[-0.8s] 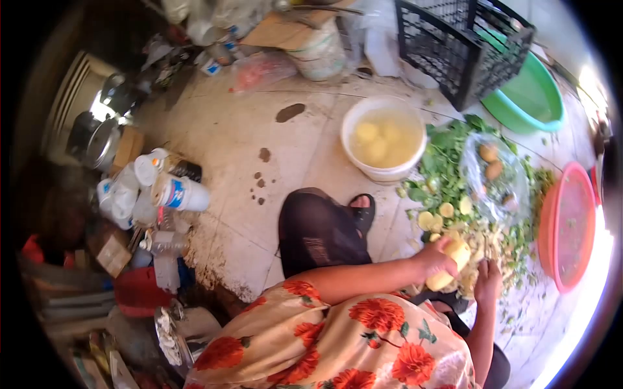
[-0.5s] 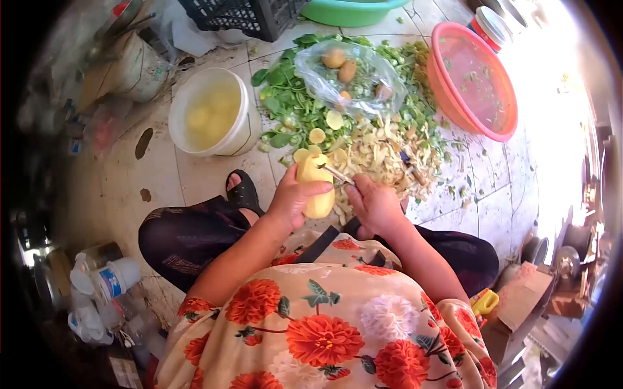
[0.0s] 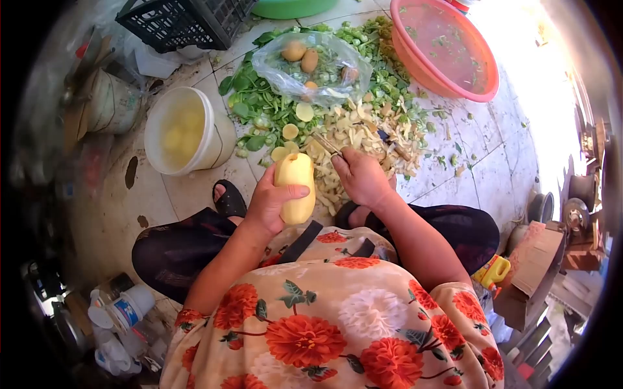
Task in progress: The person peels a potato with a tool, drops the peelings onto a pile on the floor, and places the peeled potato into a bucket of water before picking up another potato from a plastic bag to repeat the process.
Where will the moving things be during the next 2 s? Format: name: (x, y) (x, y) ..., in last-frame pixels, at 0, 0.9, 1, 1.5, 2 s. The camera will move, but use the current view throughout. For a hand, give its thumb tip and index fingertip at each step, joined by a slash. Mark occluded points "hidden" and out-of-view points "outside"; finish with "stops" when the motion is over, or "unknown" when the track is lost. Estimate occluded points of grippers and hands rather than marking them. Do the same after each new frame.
metal vegetable peeler: (328, 147) (306, 173) (326, 162) (319, 165) (305, 171)
left hand: (305, 190)/(299, 160) (313, 196)/(299, 168) (315, 203)/(302, 172) (308, 194)/(288, 163) (300, 180)/(299, 154)
right hand: (335, 159)/(342, 164) (319, 187)/(329, 187) (335, 171)/(346, 174) (332, 172)/(341, 176) (321, 183)/(332, 180)

